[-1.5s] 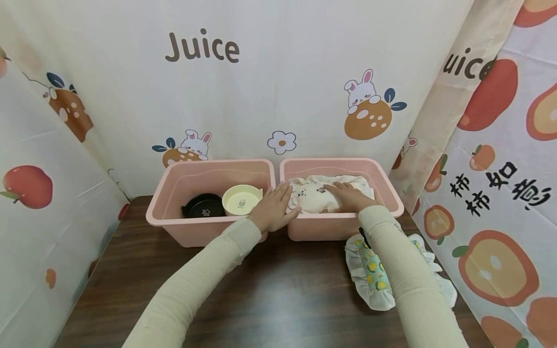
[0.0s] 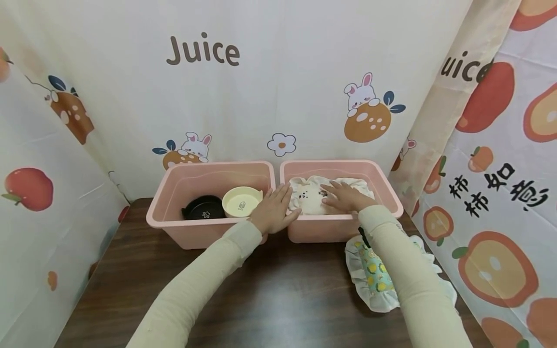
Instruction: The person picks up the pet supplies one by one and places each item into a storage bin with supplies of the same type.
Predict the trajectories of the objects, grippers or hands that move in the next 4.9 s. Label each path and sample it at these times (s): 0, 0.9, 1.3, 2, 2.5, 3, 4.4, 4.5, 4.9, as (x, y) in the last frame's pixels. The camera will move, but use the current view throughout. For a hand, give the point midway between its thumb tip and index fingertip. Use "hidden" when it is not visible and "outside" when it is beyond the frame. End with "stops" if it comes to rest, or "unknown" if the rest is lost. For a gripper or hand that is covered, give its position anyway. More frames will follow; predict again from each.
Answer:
green lemon-print ruffled pillow: (383, 274) (383, 274) (383, 274) (394, 270) (392, 270) (391, 269) (408, 278) (410, 273) (386, 232)
right hand: (324, 193) (370, 212) (400, 247) (393, 271) (389, 271) (388, 271) (413, 268) (414, 262) (400, 220)

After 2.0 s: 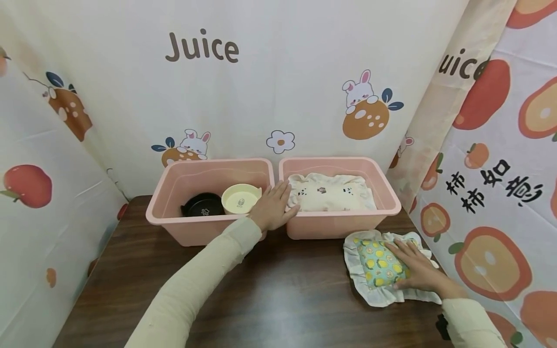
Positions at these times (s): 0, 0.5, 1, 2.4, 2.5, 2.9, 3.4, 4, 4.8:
green lemon-print ruffled pillow: (392, 264) (390, 264) (389, 263) (408, 267) (410, 262) (391, 218) (353, 178) (333, 182) (328, 190)
right hand: (391, 267) (387, 267) (385, 267) (410, 264) (411, 257) (397, 216) (360, 175) (335, 182) (326, 193)

